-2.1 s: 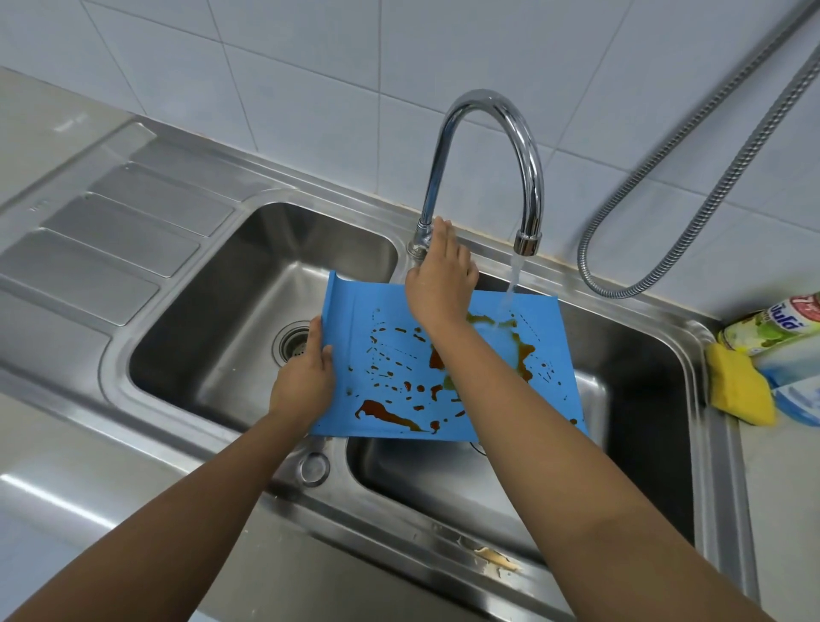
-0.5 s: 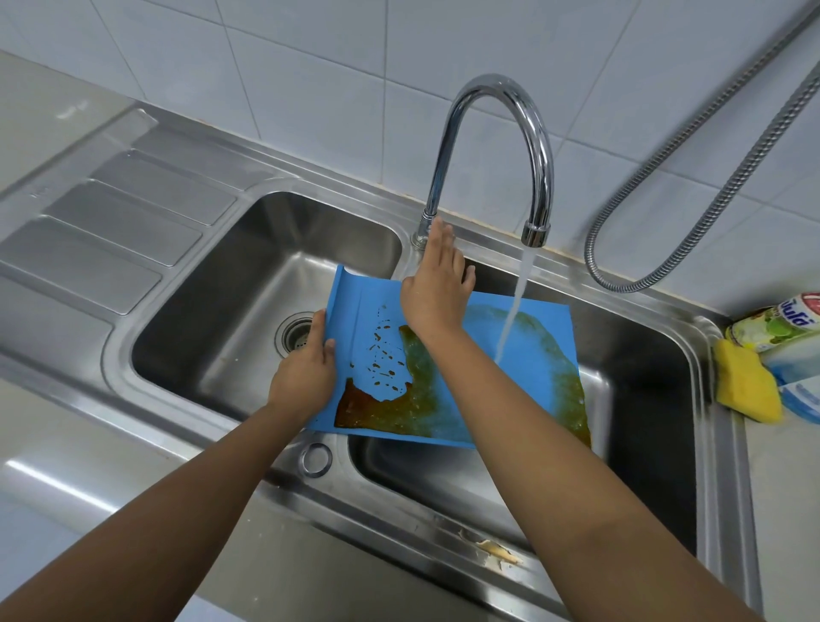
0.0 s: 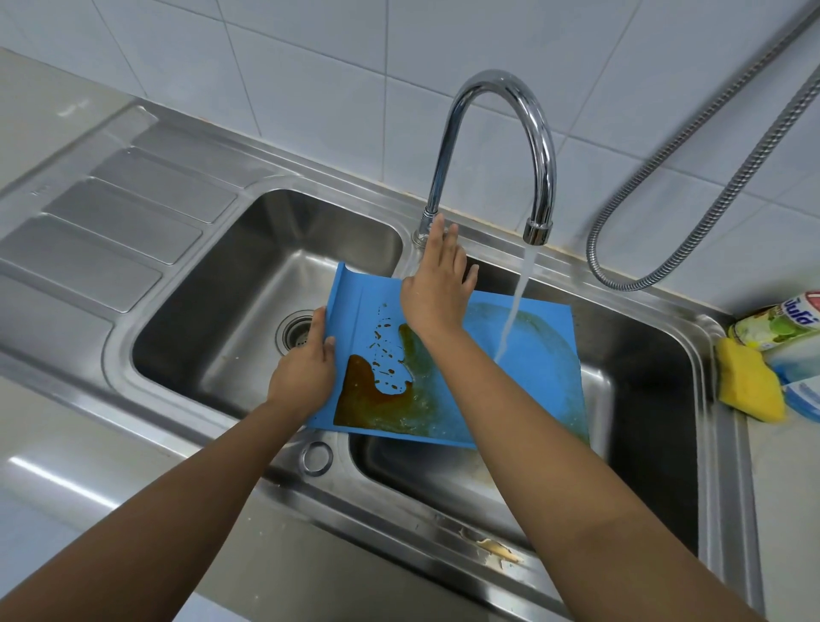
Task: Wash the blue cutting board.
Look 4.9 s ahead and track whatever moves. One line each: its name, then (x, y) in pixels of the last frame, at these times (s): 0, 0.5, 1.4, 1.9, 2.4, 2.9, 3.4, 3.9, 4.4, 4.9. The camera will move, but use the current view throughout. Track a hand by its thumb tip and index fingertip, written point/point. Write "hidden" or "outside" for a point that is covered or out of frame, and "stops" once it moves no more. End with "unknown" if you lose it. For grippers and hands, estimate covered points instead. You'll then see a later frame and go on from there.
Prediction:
blue cutting board: (451, 363) (449, 363) (438, 368) (467, 390) (520, 382) (552, 387) (572, 405) (560, 408) (464, 379) (425, 368)
yellow sponge: (750, 381) (750, 381) (750, 381) (750, 381) (750, 381) (750, 381) (747, 372) (644, 386) (473, 414) (411, 393)
left hand: (332, 337)/(317, 303) (331, 335)/(318, 304) (328, 329)/(320, 295) (370, 330)/(364, 319) (444, 323)/(428, 305) (484, 328)/(465, 309) (509, 340)/(488, 319) (495, 340)/(476, 317) (381, 332)/(369, 317) (325, 335)/(317, 320)
right hand: (414, 277)/(445, 217) (425, 252)/(462, 194) (530, 383)/(554, 384) (561, 416)/(567, 422) (605, 416)/(608, 418) (687, 396)/(713, 373) (722, 397)/(735, 388) (629, 392)/(659, 385) (469, 419)/(476, 387) (406, 415)/(408, 379)

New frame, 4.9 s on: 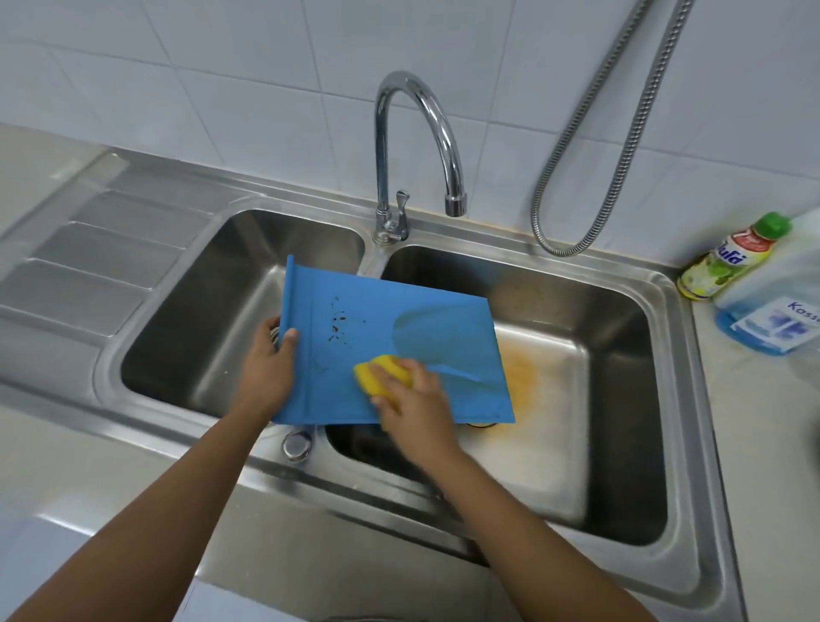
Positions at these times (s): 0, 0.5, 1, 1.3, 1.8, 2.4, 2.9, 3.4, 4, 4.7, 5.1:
blue cutting board: (391, 350) (389, 354) (380, 349) (380, 350) (374, 353) (389, 357) stops
yellow sponge: (381, 376) (314, 376) (332, 368) (399, 308) (410, 286) (356, 303) (413, 332) (422, 363) (423, 386) (423, 410) (429, 414)
left hand: (291, 329)/(285, 318) (273, 339)/(272, 330) (272, 337)/(278, 334) (273, 350)/(276, 341) (279, 345)/(280, 331) (277, 348)/(278, 335) (281, 347)/(288, 338) (284, 343)/(290, 339) (282, 339)/(291, 340) stops
right hand: (378, 395)/(377, 363) (310, 396)/(302, 365) (326, 388)/(328, 357) (392, 318)/(396, 296) (403, 295)/(409, 273) (353, 317)/(356, 290) (404, 349)/(412, 323) (423, 364)/(428, 345) (425, 409)/(408, 387) (426, 430)/(403, 419) (431, 428)/(415, 422)

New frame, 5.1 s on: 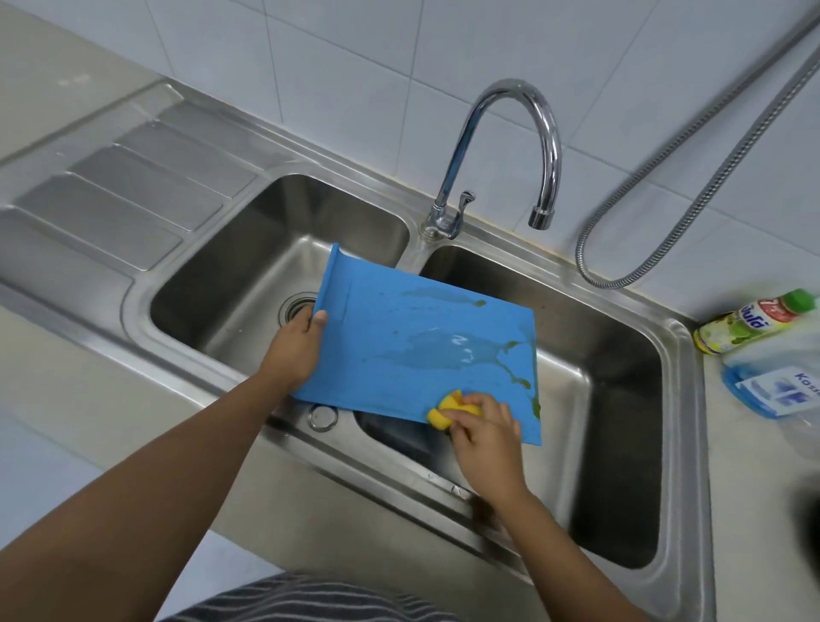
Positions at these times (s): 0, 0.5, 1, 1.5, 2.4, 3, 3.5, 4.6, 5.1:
yellow sponge: (452, 410) (334, 384) (332, 350) (354, 280) (416, 279) (412, 322) (370, 354) (495, 372) (534, 360)
right hand: (452, 424)/(437, 416) (333, 399)/(315, 382) (324, 385)/(322, 341) (369, 299)/(346, 272) (407, 298)/(410, 274) (412, 347)/(413, 317) (369, 386)/(366, 350) (472, 400)/(489, 367) (517, 379)/(532, 356)

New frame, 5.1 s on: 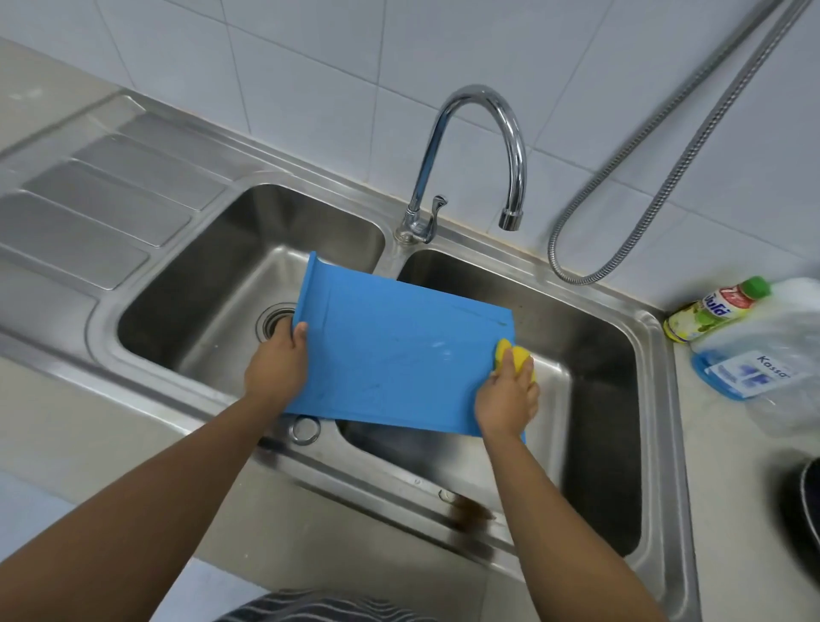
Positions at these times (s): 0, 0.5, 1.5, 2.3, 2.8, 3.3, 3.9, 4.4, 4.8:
yellow sponge: (514, 359) (468, 322) (401, 300) (502, 364) (426, 384) (366, 392) (341, 386) (359, 327) (406, 267)
right hand: (498, 379)/(511, 355) (464, 348)/(470, 320) (408, 323)/(402, 292) (490, 389)/(500, 359) (421, 395)/(424, 380) (358, 405)/(353, 387) (344, 415)/(341, 374) (348, 358)/(348, 318) (393, 286)/(397, 258)

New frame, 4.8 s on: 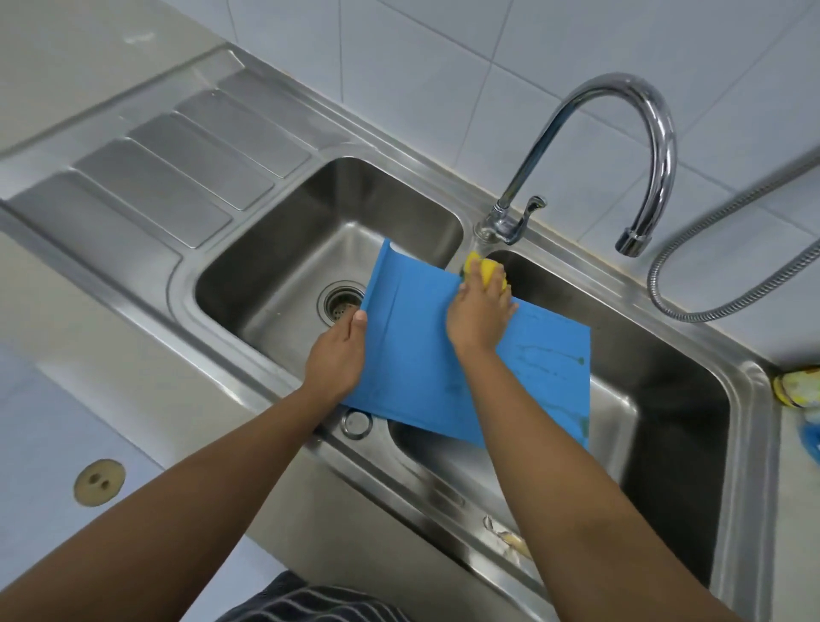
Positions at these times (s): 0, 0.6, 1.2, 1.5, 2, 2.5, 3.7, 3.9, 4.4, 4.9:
blue cutting board: (471, 359) (474, 365) (470, 367) (468, 365) (471, 364) (480, 375) (570, 399) (587, 404) stops
yellow sponge: (483, 269) (392, 323) (468, 373) (554, 358) (467, 285) (401, 368) (570, 442) (612, 437) (812, 421) (798, 421)
left hand: (359, 307)/(367, 308) (359, 311)/(372, 315) (369, 309)/(374, 314) (369, 308)/(372, 312) (367, 312)/(369, 310) (368, 312)/(371, 323) (497, 325)/(475, 343) (507, 332)/(487, 353) (505, 344)/(483, 351) (503, 341)/(489, 355)
right hand: (466, 287)/(475, 258) (388, 357)/(380, 315) (445, 404)/(455, 363) (541, 376)/(554, 347) (469, 316)/(461, 284) (399, 404)/(385, 365) (554, 458)/(559, 419) (601, 452)/(607, 419) (799, 432)/(813, 417) (771, 432)/(801, 419)

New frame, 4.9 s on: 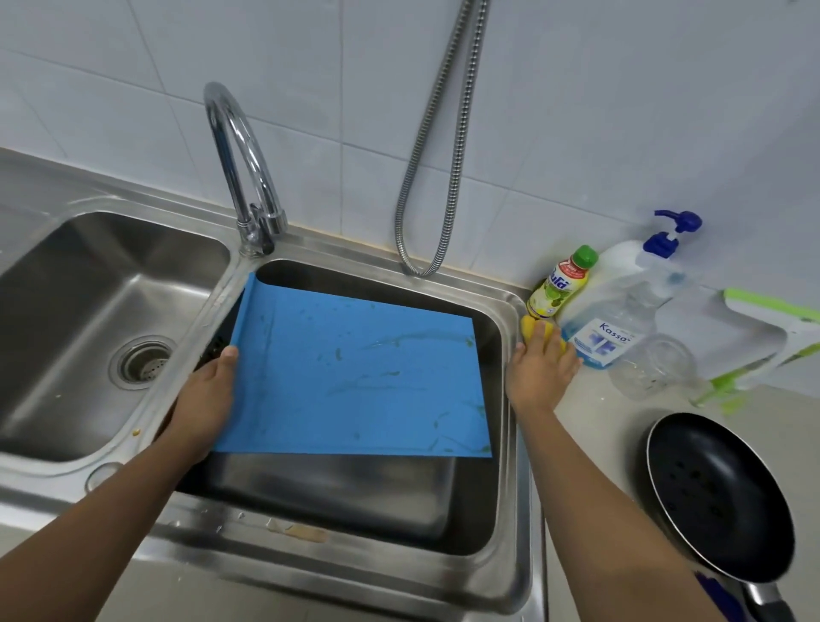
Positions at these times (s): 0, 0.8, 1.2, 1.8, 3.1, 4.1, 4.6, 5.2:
blue cutting board: (357, 376) (257, 344) (251, 344) (252, 348) (227, 385) (377, 369) (324, 366) (317, 364)
yellow sponge: (538, 330) (548, 351) stops
chrome faucet lever: (258, 221) (264, 219) (258, 239) (261, 247) stops
left hand: (232, 344)/(246, 362) (118, 317)/(146, 343) (118, 316)/(148, 343) (120, 318)/(146, 345) (74, 333)/(98, 360) (245, 330)/(275, 351) (189, 298)/(194, 321) (174, 324)/(179, 344)
right hand: (523, 346)/(543, 327) (253, 225)/(268, 200) (244, 250)/(257, 215) (246, 268)/(268, 232) (347, 410)/(356, 411) (487, 387)/(513, 381) (418, 403)/(431, 403) (428, 384)/(440, 376)

